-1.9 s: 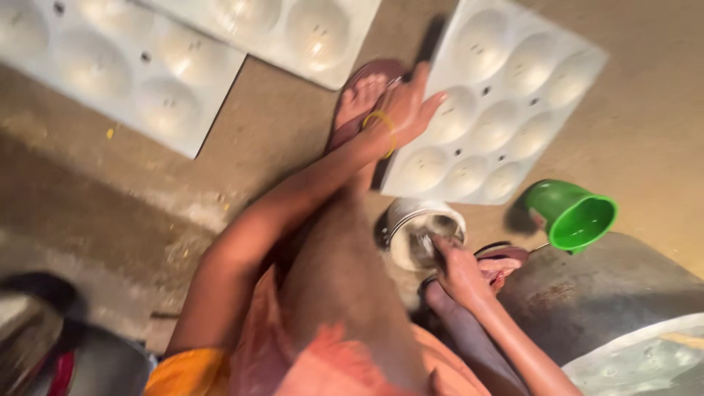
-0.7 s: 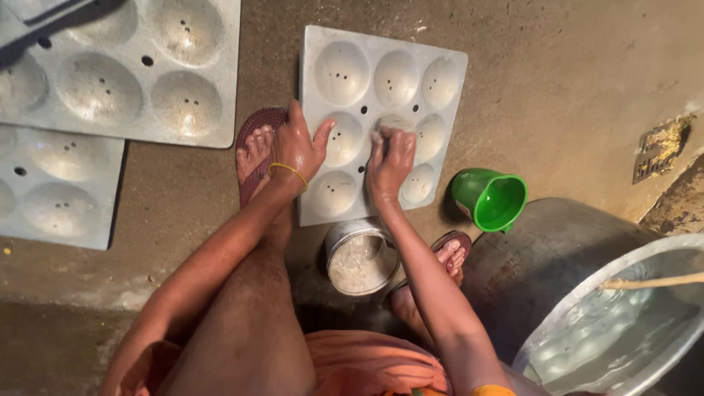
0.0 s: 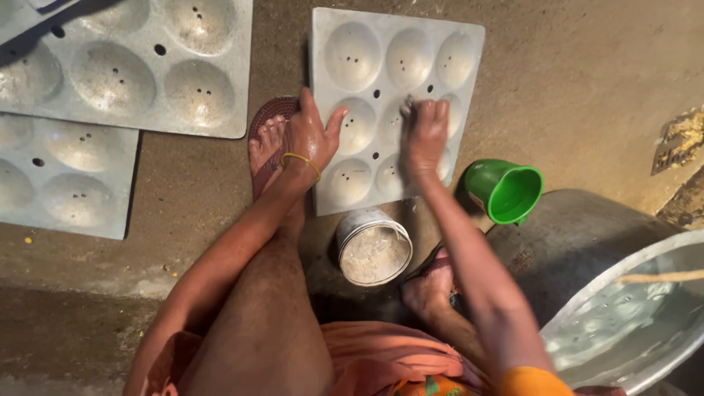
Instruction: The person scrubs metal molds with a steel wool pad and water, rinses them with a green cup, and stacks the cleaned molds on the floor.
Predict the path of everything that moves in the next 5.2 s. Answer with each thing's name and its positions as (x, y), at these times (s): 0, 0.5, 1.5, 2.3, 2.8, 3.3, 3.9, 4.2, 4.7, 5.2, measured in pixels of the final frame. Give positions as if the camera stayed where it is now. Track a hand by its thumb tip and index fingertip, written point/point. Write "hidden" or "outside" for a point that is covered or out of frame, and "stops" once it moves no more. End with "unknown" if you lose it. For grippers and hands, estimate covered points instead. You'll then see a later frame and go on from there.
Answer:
square metal mold with nine cups: (396, 113) (393, 114) (392, 108) (387, 106) (381, 104) (383, 97) (379, 100) (381, 99) (374, 101) (373, 107)
steel wool pad: (411, 109) (444, 111) (341, 120) (336, 91) (296, 105) (290, 49) (313, 66) (338, 98) (302, 113) (343, 102)
left hand: (343, 112)/(305, 93) (342, 110)/(307, 95) (307, 82)/(324, 95) (298, 81)/(309, 105) (281, 80)/(309, 84) (286, 81)/(314, 75) (279, 85)/(304, 78) (290, 83)/(311, 88) (281, 84)/(304, 92) (284, 87)/(298, 96)
right hand: (404, 117)/(414, 116) (431, 114)/(438, 109) (333, 131)/(335, 123) (336, 106)/(340, 93) (300, 116)/(300, 98) (294, 69)/(298, 56) (299, 83)/(303, 76) (330, 108)/(335, 101) (314, 119)/(310, 107) (329, 118)/(335, 112)

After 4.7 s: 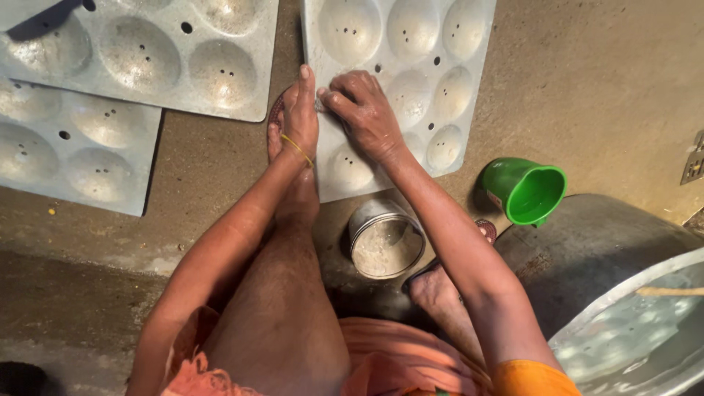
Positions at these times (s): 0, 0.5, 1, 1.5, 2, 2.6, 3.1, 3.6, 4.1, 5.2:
square metal mold with nine cups: (398, 90) (396, 97) (398, 100) (398, 100) (398, 101) (398, 106) (408, 110) (412, 131) (410, 131) (405, 131)
steel wool pad: (326, 100) (368, 90) (352, 100) (365, 92) (355, 97) (335, 81) (379, 28) (368, 52) (348, 51) (354, 50)
left hand: (305, 70)/(327, 79) (307, 73)/(320, 83) (310, 78)/(326, 92) (309, 81)/(325, 90) (310, 82)/(325, 101) (326, 95)/(332, 92) (352, 109)/(341, 86) (360, 127)/(334, 104) (360, 125)/(335, 104) (351, 123)/(333, 107)
right hand: (337, 107)/(334, 93) (352, 106)/(359, 100) (349, 115)/(350, 105) (353, 106)/(355, 98) (353, 116)/(356, 112) (338, 75)/(340, 67) (366, 38)/(365, 34) (360, 63)/(366, 61) (363, 63)/(361, 53) (358, 60)/(362, 56)

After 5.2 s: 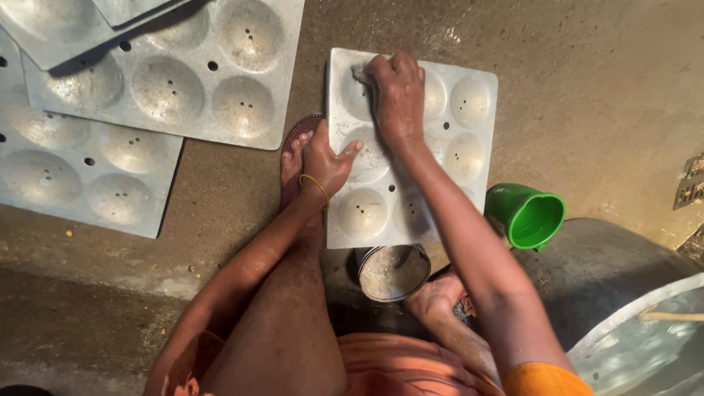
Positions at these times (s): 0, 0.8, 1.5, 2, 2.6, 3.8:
square metal mold with nine cups: (412, 151) (413, 150) (407, 153) (410, 153) (397, 158) (403, 148)
steel wool pad: (364, 75) (337, 70) (425, 62) (441, 57) (430, 56) (370, 82)
left hand: (360, 143)/(343, 127) (358, 150)/(336, 128) (358, 150)/(336, 133) (358, 150)/(331, 130) (351, 154)/(318, 131) (355, 146)/(324, 123)
right hand: (368, 84)/(372, 81) (338, 84)/(341, 59) (419, 56)/(417, 43) (446, 60)/(433, 47) (434, 62)/(441, 39) (380, 96)/(383, 91)

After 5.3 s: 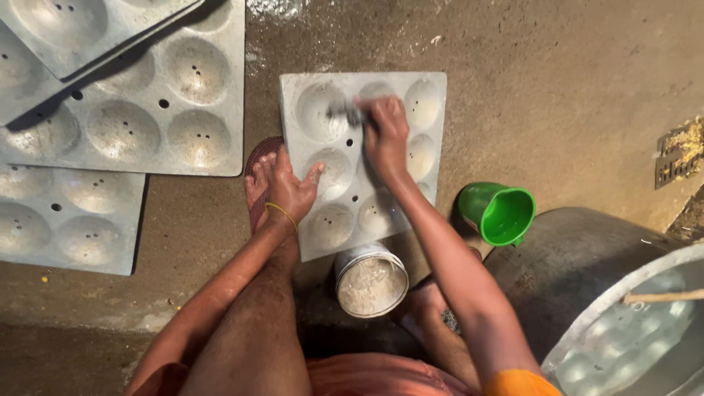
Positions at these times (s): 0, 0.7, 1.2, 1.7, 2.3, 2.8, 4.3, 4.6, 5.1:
steel wool pad: (350, 112) (376, 114) (376, 107) (379, 99) (363, 130) (368, 113) (399, 72) (354, 153) (333, 167)
right hand: (377, 111)/(367, 101) (374, 127)/(377, 104) (367, 119)/(379, 91) (374, 114)/(373, 95) (358, 131)/(356, 109) (369, 130)/(369, 106) (394, 86)/(396, 65) (356, 158)/(366, 144) (347, 168)/(351, 148)

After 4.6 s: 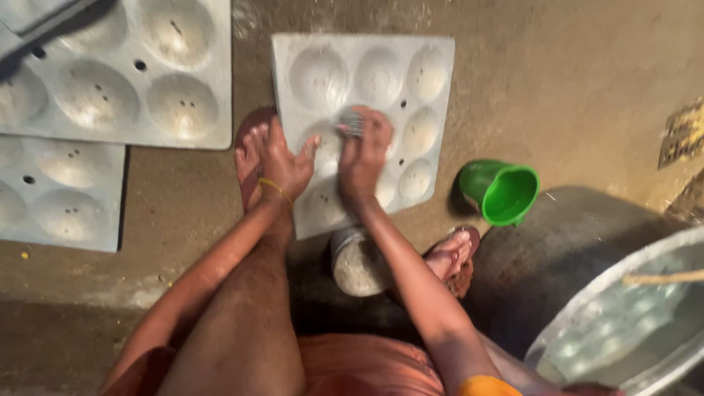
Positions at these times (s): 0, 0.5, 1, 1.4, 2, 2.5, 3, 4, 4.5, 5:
square metal mold with nine cups: (365, 132) (361, 134) (362, 136) (359, 138) (361, 138) (358, 138) (358, 140) (354, 139) (354, 138) (351, 120)
steel wool pad: (352, 122) (330, 137) (437, 100) (432, 72) (419, 103) (427, 66) (415, 59) (457, 46) (440, 134) (423, 171)
left hand: (316, 140)/(274, 117) (313, 141)/(275, 118) (316, 143)/(280, 120) (313, 146)/(271, 121) (316, 148)/(270, 124) (314, 148)/(267, 124) (312, 152)/(269, 128) (308, 148)/(273, 126) (306, 146)/(266, 123) (299, 125)/(273, 107)
right hand: (354, 127)/(365, 112) (345, 138)/(349, 116) (424, 95)/(440, 83) (424, 89)/(431, 69) (417, 94)/(425, 74) (416, 84)/(430, 65) (417, 70)/(426, 43) (452, 51)/(470, 29) (436, 139)/(451, 121) (420, 176)/(433, 163)

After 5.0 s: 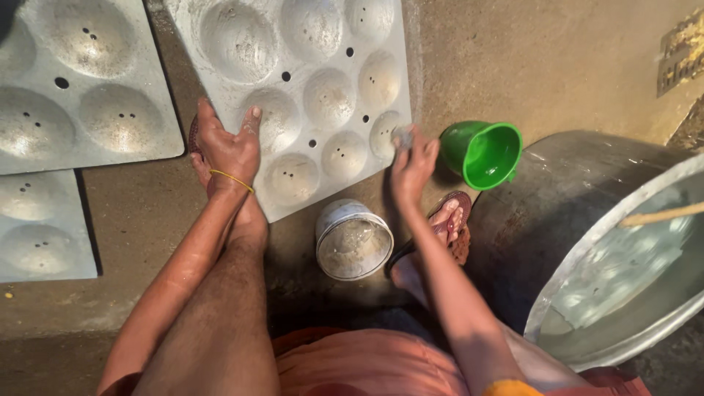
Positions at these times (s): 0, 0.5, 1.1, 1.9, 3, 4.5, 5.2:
square metal mold with nine cups: (311, 95) (312, 89) (307, 94) (319, 88) (326, 41) (337, 43) (338, 35)
steel wool pad: (403, 137) (411, 83) (371, 81) (356, 112) (342, 50) (361, 26) (392, 49)
left hand: (256, 109)/(224, 95) (260, 106)/(228, 88) (255, 109)/(218, 96) (272, 99)/(236, 85) (331, 64)/(350, 45) (362, 22)/(364, 13) (381, 56)/(396, 52)
right hand: (400, 144)/(412, 127) (400, 72)/(419, 58) (385, 94)/(385, 64) (357, 115)/(360, 93) (402, 83)/(417, 54) (408, 76)/(426, 48) (413, 75)/(428, 60)

